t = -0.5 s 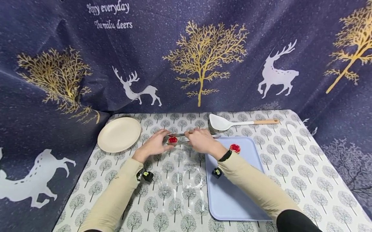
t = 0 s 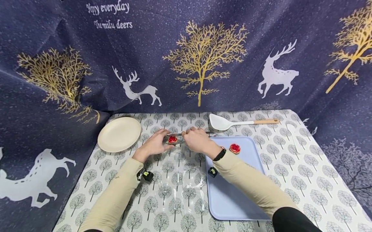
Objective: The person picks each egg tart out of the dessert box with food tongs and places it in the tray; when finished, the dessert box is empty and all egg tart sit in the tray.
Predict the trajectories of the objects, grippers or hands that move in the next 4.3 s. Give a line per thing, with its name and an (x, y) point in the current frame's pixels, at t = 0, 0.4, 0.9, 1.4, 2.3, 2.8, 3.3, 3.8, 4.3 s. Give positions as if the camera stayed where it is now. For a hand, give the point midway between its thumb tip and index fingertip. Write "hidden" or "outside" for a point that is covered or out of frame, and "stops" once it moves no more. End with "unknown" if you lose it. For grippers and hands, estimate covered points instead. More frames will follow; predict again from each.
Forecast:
metal food tongs: (191, 137) (191, 137) (191, 137) (192, 138) (203, 138) (214, 141) (227, 146) (243, 152) (258, 160)
egg tart with red topping: (173, 139) (173, 139) (173, 139) (172, 139) (181, 138) (190, 139) (201, 143) (217, 146) (229, 151)
right hand: (185, 138) (186, 139) (186, 140) (186, 141) (195, 144) (205, 142) (220, 146) (233, 151) (248, 157)

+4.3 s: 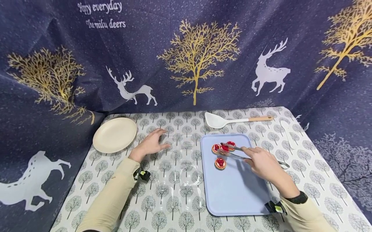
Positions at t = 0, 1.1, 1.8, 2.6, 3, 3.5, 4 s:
metal food tongs: (253, 156) (261, 163) (263, 162) (271, 157) (274, 160) stops
egg tart with red topping: (224, 149) (231, 157) stops
right hand: (243, 154) (251, 161) (256, 157) (266, 151) (270, 156) (270, 156) (272, 158)

